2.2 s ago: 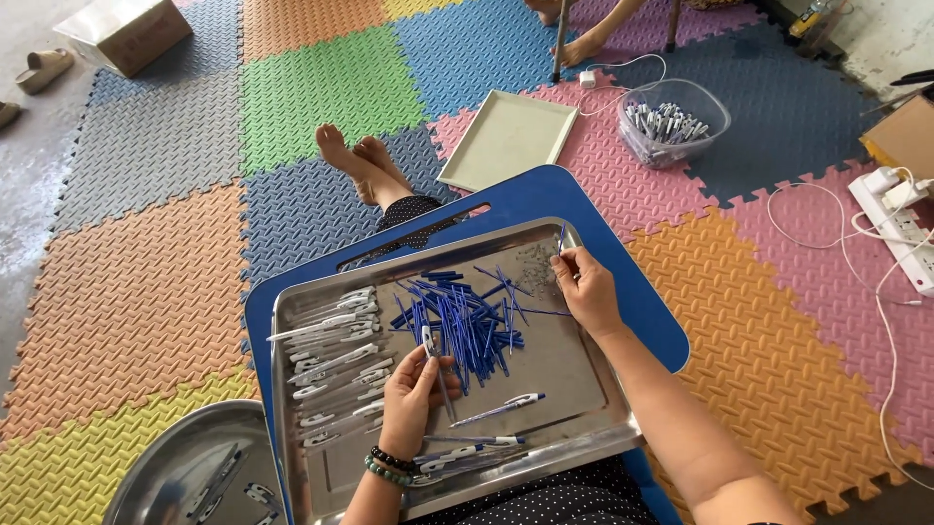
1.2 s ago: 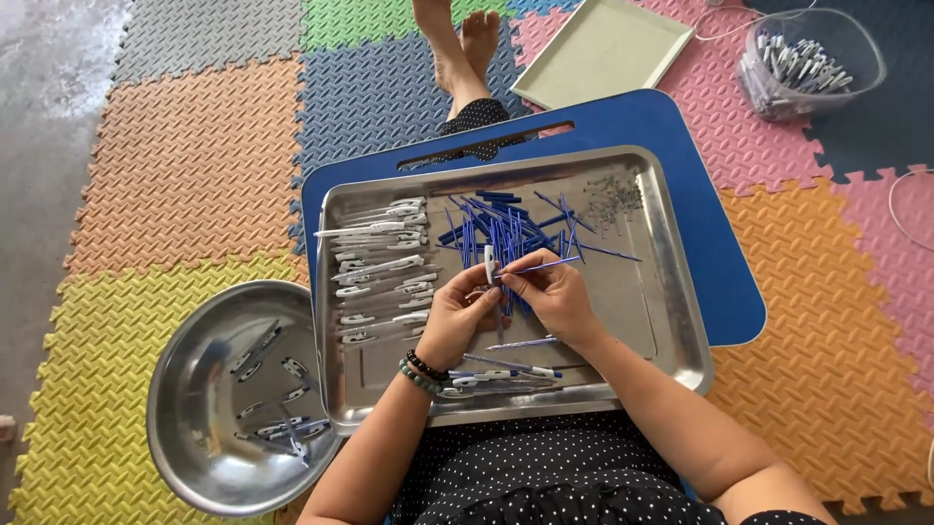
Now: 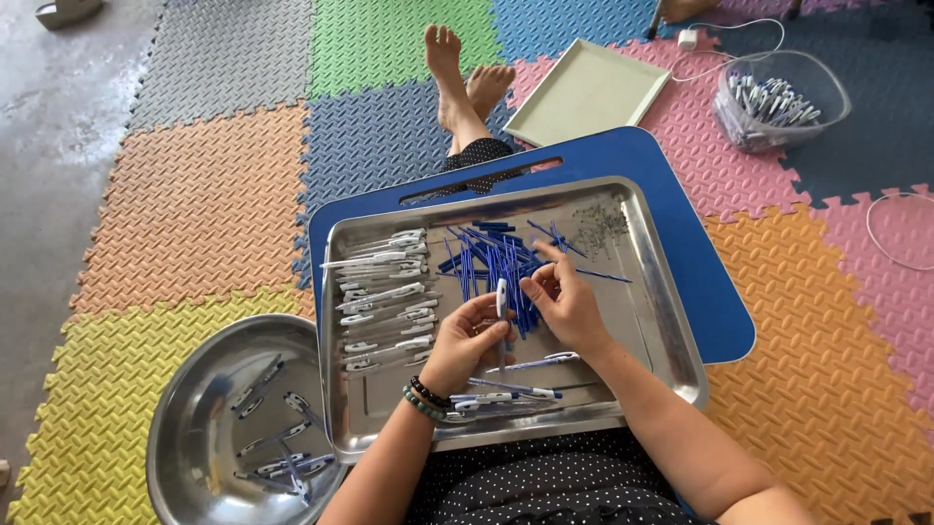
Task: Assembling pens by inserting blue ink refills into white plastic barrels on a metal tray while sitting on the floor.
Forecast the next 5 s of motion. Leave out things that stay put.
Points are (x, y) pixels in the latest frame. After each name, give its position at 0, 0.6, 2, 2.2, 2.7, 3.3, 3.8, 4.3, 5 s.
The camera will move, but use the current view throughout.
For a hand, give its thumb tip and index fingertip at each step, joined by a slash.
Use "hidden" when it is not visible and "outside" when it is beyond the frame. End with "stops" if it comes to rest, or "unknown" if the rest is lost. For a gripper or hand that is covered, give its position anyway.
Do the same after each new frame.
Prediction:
blue ink refill: hidden hidden hidden hidden (530, 275) (614, 208) (681, 215) (666, 220) (592, 226)
white pen barrel: (502, 318) (520, 324) (513, 337) (510, 340) (507, 362) (504, 320) (360, 264) (373, 258) (373, 258)
white pen barrel: (537, 362) (537, 362) (537, 362) (537, 362) (537, 362) (537, 362) (537, 362) (537, 362) (520, 303)
left hand: (506, 324)/(501, 297) (518, 345)/(521, 316) (509, 346)/(511, 289) (507, 342)/(514, 299) (506, 347)/(513, 331) (500, 328)/(506, 291) (362, 283)/(378, 268) (451, 311)/(465, 300) (511, 331)/(509, 285)
right hand: (525, 283)/(533, 253) (533, 272)/(530, 284) (527, 290)/(516, 299) (518, 294)/(511, 296) (522, 294)/(515, 300) (595, 233)/(596, 230) (653, 216)/(653, 220) (644, 223)/(647, 223) (569, 240)/(570, 237)

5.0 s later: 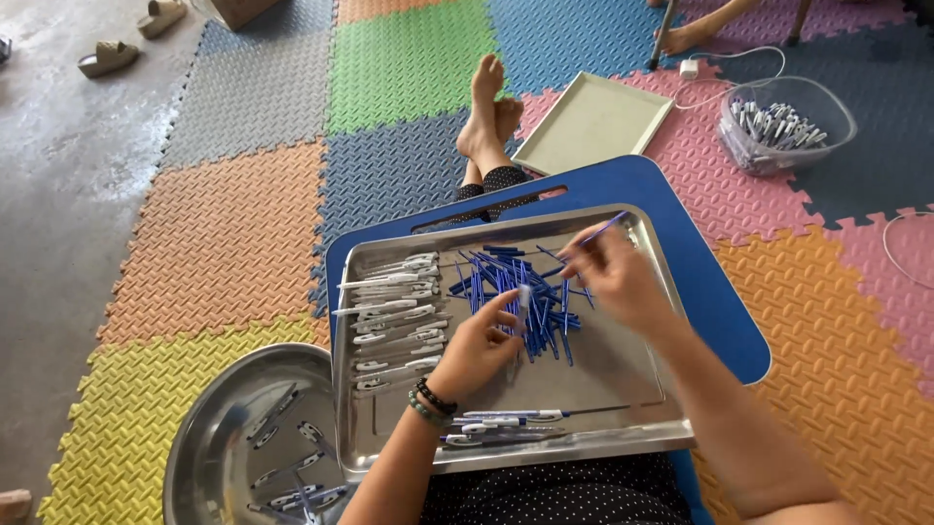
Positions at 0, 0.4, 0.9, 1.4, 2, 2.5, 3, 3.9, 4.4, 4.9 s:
blue ink refill: (595, 235) (535, 271) (531, 271) (528, 278) (526, 284) hidden hidden hidden (511, 290) (522, 283)
white pen barrel: (522, 314) (500, 317) (485, 304) (491, 306) (491, 310) (516, 328) (518, 340) (491, 339) (470, 339) (469, 336)
left hand: (520, 342)/(517, 295) (499, 321)/(494, 291) (488, 313)/(482, 282) (493, 313)/(483, 284) (493, 314)/(482, 286) (514, 340)/(514, 306) (518, 355)/(524, 321) (484, 319)/(493, 314) (467, 316)/(479, 312) (467, 314)/(480, 313)
right hand: (573, 249)/(574, 246) (507, 291)/(513, 284) (489, 292)/(495, 287) (494, 297)/(499, 292) (495, 298)/(499, 277) (515, 284)/(516, 294) (534, 266)/(530, 275) (505, 304)/(496, 309) (523, 276)/(503, 282) (523, 282)/(510, 287)

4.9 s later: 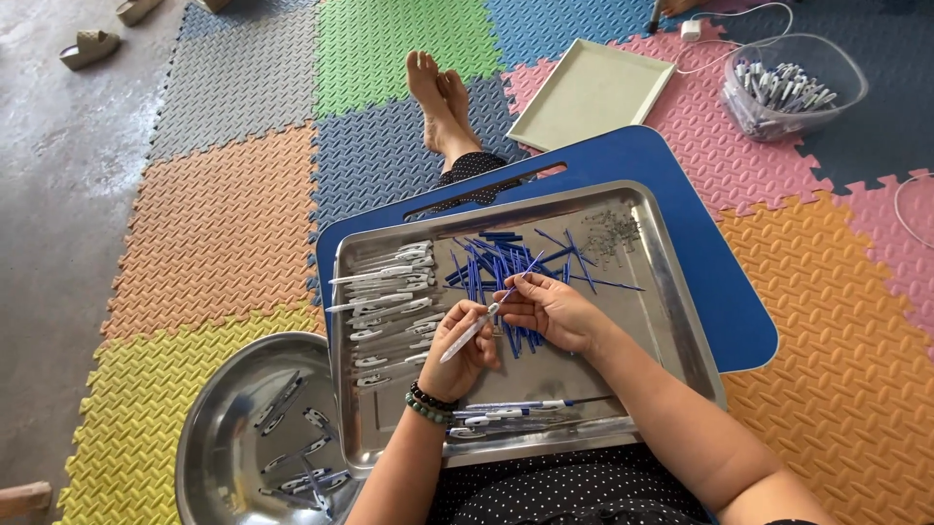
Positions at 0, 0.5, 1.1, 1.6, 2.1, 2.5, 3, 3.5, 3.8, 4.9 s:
blue ink refill: (521, 277) (534, 269) (634, 190) (641, 205) (586, 247) (590, 238) (574, 242) (546, 289) (538, 296) hidden
white pen barrel: (468, 334) (483, 332) (390, 262) (385, 255) hidden hidden hidden hidden hidden hidden
white pen barrel: hidden hidden hidden hidden hidden (496, 398) (505, 321) stops
left hand: (467, 311)/(479, 309) (483, 309)/(493, 305) (367, 253)/(364, 250) (349, 254)/(341, 246) (383, 269)/(353, 249) (506, 396)/(507, 381) (505, 328)/(503, 300) (495, 318)/(494, 292) stops
right hand: (522, 276)/(509, 282) (522, 280)/(517, 276) (601, 203)/(609, 197) (620, 214)/(619, 221) (575, 260)/(572, 265) (571, 252)/(573, 259) (544, 264)/(549, 261) (510, 304)/(516, 297) (506, 314)/(510, 306) (522, 296)/(527, 261)

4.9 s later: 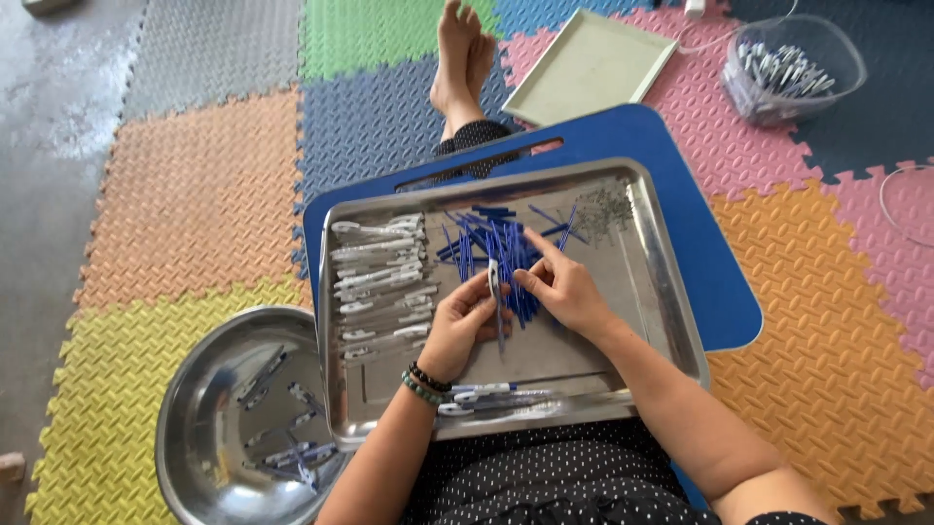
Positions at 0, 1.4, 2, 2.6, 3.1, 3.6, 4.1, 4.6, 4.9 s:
blue ink refill: hidden hidden (523, 263) (596, 225) (655, 203) (647, 201) (591, 227) (537, 268) (535, 275)
white pen barrel: (496, 299) (495, 328) (485, 337) (453, 279) (378, 235) hidden hidden hidden hidden
white pen barrel: hidden hidden hidden hidden hidden (483, 388) (492, 321) (492, 296) (495, 300)
left hand: (493, 297)/(493, 268) (491, 306)/(502, 293) (484, 309)/(496, 296) (428, 267)/(425, 256) (396, 278)/(364, 253) (479, 400)/(484, 379) (493, 338)/(492, 321) (498, 305)/(489, 270) (502, 306)/(492, 272)
right hand: (520, 273)/(526, 237) (512, 277)/(500, 291) (525, 268)/(510, 269) (582, 229)/(583, 230) (641, 200)/(644, 203) (635, 200)/(635, 200) (569, 232)/(578, 229) (512, 285)/(519, 275) (506, 290)/(518, 281)

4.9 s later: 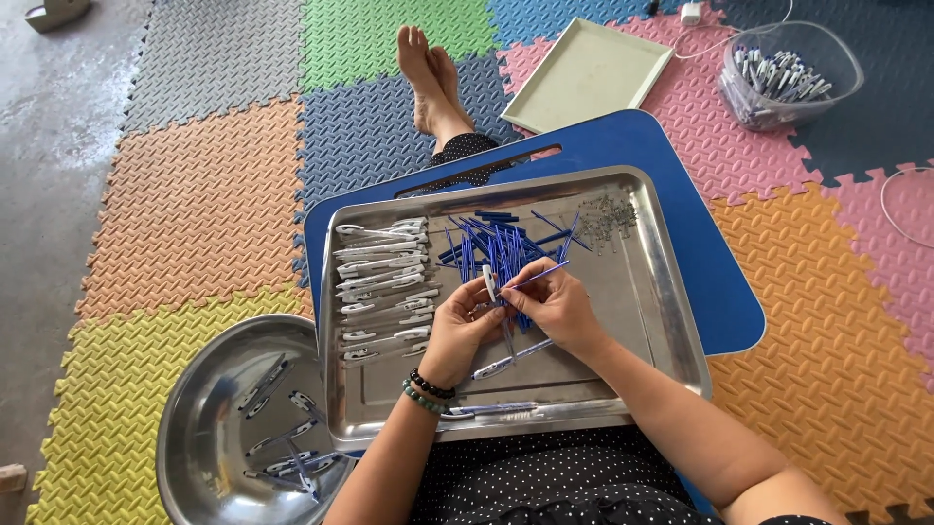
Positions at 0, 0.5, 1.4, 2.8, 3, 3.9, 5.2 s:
blue ink refill: (536, 277) (537, 284) (522, 326) hidden hidden (573, 243) (593, 212)
white pen barrel: (496, 303) (501, 302) (498, 306) (513, 329) (516, 337) (503, 349) (382, 223)
left hand: (503, 309)/(492, 275) (504, 308)/(491, 278) (504, 310)/(493, 285) (514, 328)/(515, 304) (517, 341)/(523, 317) (504, 361)/(520, 313) (362, 238)/(376, 225)
right hand: (507, 293)/(518, 284) (502, 295)/(515, 290) (504, 310)/(505, 309) (517, 272)/(519, 288) (534, 261)/(531, 272) (586, 219)/(577, 228) (578, 235)/(568, 224)

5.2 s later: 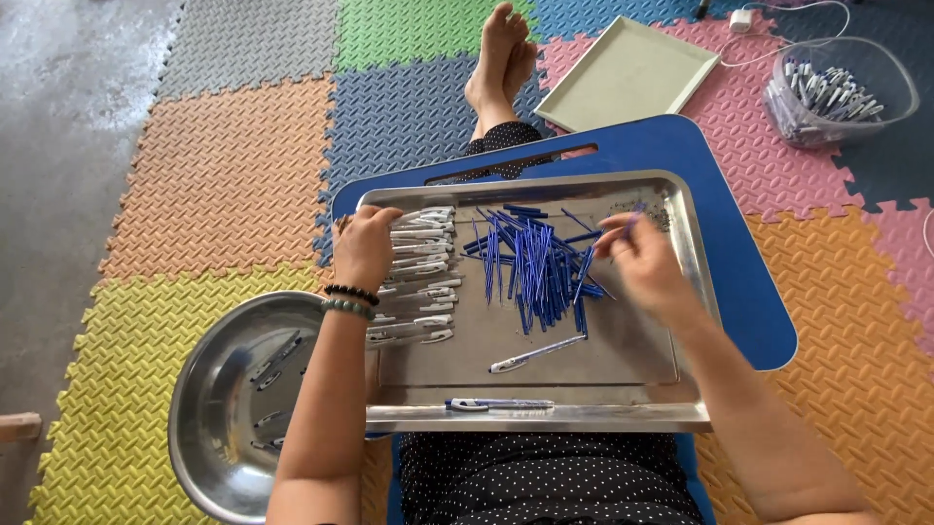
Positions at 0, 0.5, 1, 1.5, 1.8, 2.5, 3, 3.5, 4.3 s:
blue ink refill: (628, 223) (512, 335) (632, 217) (611, 234) (567, 246) (563, 284) (566, 288) (565, 290) (554, 311)
white pen barrel: (536, 353) (536, 353) (536, 353) (553, 350) (523, 297) (536, 314) (533, 309) (538, 312) (522, 321)
left hand: (387, 228)/(402, 216) (397, 220)/(412, 210) (445, 237)/(450, 227) (514, 361)/(511, 343) (499, 280)/(509, 277) (523, 322)/(523, 285) (519, 312)/(522, 286) stops
right hand: (610, 246)/(600, 234) (521, 339)/(527, 332) (620, 240)/(623, 230) (605, 234)/(596, 264) (581, 259)/(586, 261) (538, 296)/(538, 290) (532, 307)/(539, 298) (532, 305)/(537, 297) (527, 313)/(527, 306)

